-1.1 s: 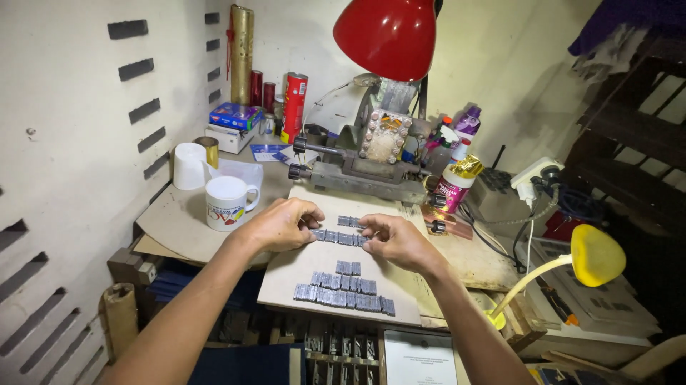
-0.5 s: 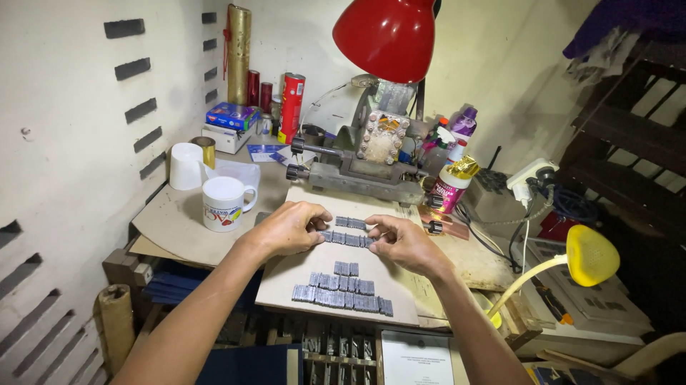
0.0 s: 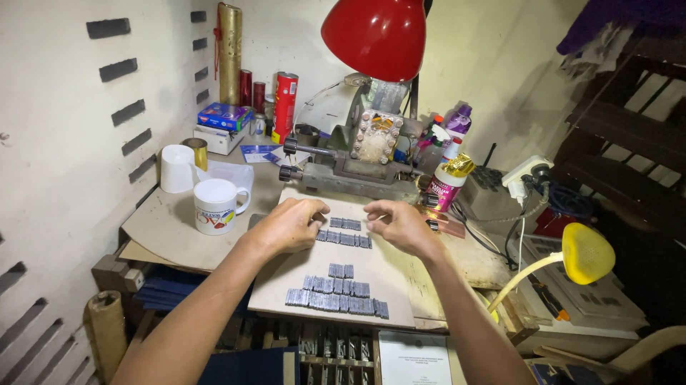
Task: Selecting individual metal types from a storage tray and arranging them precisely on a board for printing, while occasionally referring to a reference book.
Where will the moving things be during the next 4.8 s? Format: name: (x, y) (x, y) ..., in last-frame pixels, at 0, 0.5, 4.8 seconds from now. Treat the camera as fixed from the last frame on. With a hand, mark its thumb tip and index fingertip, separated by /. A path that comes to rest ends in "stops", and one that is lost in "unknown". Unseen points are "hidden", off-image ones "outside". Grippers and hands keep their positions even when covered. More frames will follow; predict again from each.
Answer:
right hand: (369, 229)/(362, 212) (355, 226)/(350, 211) unknown

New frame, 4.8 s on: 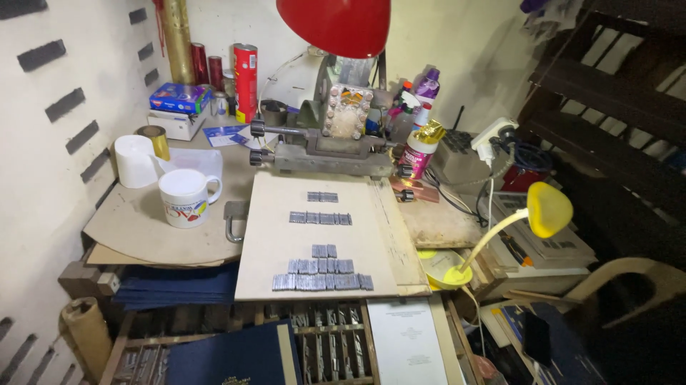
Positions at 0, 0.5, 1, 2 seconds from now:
beige board with metal type: (317, 235) (317, 235) (310, 232) (312, 250)
long row of metal type: (320, 218) (320, 218) (314, 217) (317, 236)
short row of metal type: (323, 197) (323, 197) (318, 196) (321, 213)

